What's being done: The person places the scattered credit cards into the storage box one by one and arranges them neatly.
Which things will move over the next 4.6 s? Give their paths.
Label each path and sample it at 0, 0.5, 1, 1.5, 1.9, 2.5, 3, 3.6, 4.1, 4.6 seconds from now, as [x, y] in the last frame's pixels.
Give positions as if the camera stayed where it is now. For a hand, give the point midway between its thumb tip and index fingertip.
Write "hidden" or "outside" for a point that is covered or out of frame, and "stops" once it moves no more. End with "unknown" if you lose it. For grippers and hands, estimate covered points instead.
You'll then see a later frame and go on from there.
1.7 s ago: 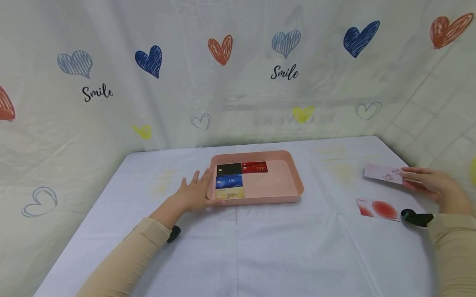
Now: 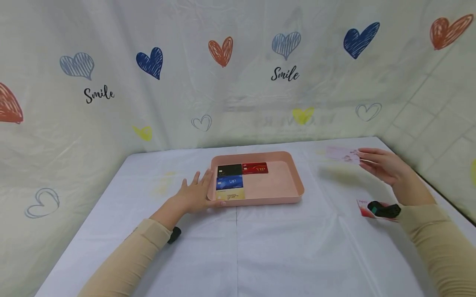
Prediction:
pale pink floral card: hidden [328, 154] [312, 156] [297, 159] [285, 162] [271, 163] [262, 167] [254, 175] stops

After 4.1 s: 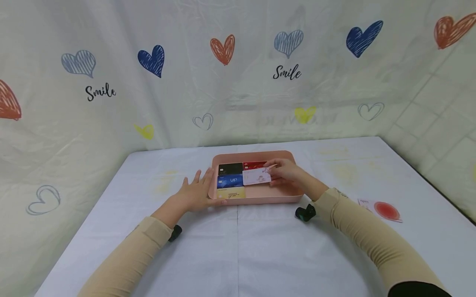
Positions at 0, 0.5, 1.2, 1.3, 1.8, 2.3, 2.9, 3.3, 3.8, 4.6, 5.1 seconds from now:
right hand: [272, 169] [273, 169] [272, 177] [272, 178] [272, 179] [272, 179] [272, 179] [278, 171] [297, 173] [345, 174] [365, 186]

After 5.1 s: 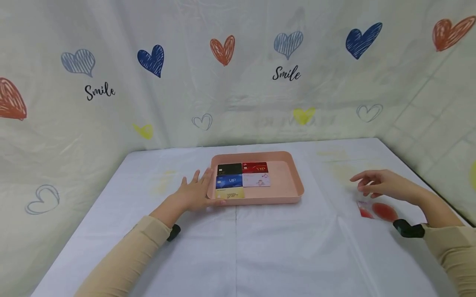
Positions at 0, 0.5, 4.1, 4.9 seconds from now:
white card with red circle: [379, 211] [379, 211] hidden [340, 169]
right hand: [363, 187] [382, 197] unknown

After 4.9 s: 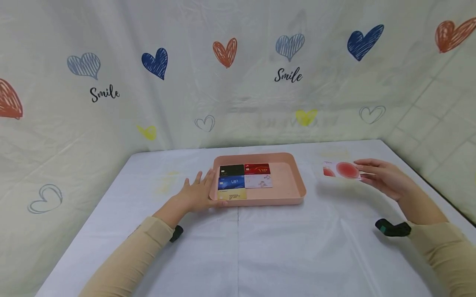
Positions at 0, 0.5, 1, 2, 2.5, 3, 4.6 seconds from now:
white card with red circle: [342, 170] [322, 170] [302, 170] [267, 173] [260, 184] [261, 190] [260, 192]
right hand: [366, 165] [343, 165] [323, 164] [286, 168] [278, 177] [278, 181] [275, 193]

